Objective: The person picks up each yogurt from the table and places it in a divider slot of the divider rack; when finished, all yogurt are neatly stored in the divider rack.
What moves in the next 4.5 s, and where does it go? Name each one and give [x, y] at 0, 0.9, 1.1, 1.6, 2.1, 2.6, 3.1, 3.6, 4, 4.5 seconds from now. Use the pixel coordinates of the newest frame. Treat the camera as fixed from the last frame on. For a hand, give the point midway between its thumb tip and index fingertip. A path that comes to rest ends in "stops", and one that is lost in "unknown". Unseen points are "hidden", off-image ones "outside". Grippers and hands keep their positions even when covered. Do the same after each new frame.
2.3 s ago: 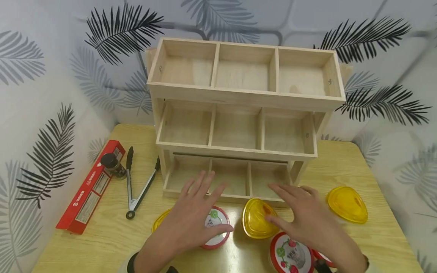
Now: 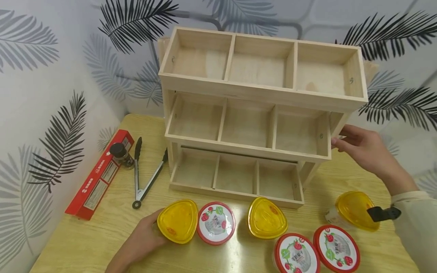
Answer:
yellow-lidded yogurt cup: [178, 221] [179, 172] [187, 166] [192, 166] [195, 165] stops
left hand: [182, 217] [183, 175] [189, 169] [194, 167] [197, 167] [199, 169] [198, 168] [190, 167] [195, 185] [213, 229]

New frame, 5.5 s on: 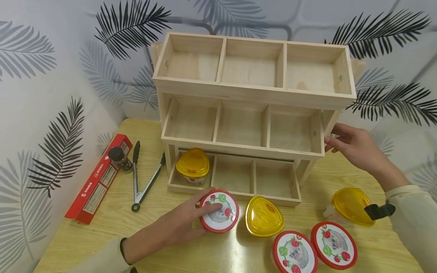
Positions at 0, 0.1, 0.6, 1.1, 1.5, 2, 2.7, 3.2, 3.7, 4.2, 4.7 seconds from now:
red-lidded strawberry yogurt cup: [219, 211] [221, 206] [237, 182] [241, 169] stops
left hand: [218, 214] [220, 209] [235, 186] [241, 171] [241, 171] [241, 172] [236, 179] [217, 167] [241, 198] [264, 227] [262, 213]

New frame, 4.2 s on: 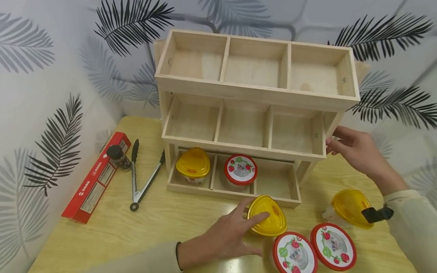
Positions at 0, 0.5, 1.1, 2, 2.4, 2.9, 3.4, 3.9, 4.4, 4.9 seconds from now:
yellow-lidded yogurt cup: [267, 216] [267, 213] [271, 196] [282, 178] stops
left hand: [264, 228] [262, 214] [264, 200] [275, 179] [279, 177] [281, 175] [279, 174] [201, 143] [165, 127] [176, 133]
right hand: [318, 133] [317, 133] [317, 133] [316, 133] [316, 133] [317, 133] [317, 133] [316, 133] [317, 134] [328, 144]

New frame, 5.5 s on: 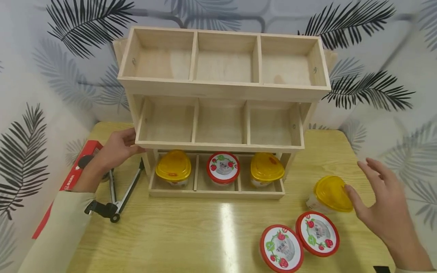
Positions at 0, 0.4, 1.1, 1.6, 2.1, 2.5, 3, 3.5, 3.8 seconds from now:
red-lidded strawberry yogurt cup: [318, 234] [318, 234] [317, 233] [319, 231] [326, 234] [341, 225] [367, 154] [362, 67] [348, 28]
right hand: [340, 172] [336, 201] [309, 236] [312, 232] [319, 233] [334, 225] [360, 162] [358, 72] [348, 34]

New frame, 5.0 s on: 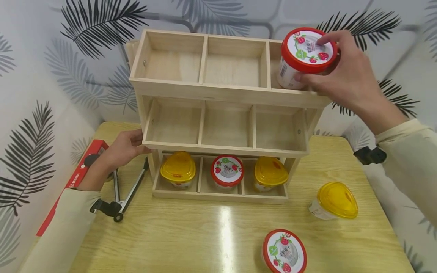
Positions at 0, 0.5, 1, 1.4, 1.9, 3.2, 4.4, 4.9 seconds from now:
yellow-lidded yogurt cup: [335, 201] [335, 201] [335, 201] [335, 201] [335, 201] [334, 200] [347, 188] [368, 158]
right hand: [305, 64] [303, 67] [326, 61] [365, 87] [340, 165] [330, 203] [345, 190] [362, 160]

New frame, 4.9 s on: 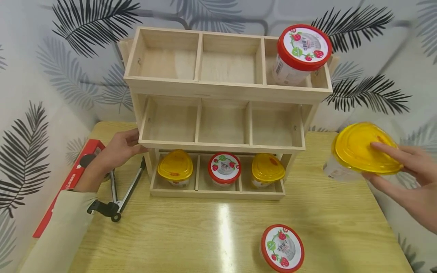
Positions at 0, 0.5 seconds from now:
yellow-lidded yogurt cup: [363, 152] [324, 94]
right hand: [357, 155] [329, 109]

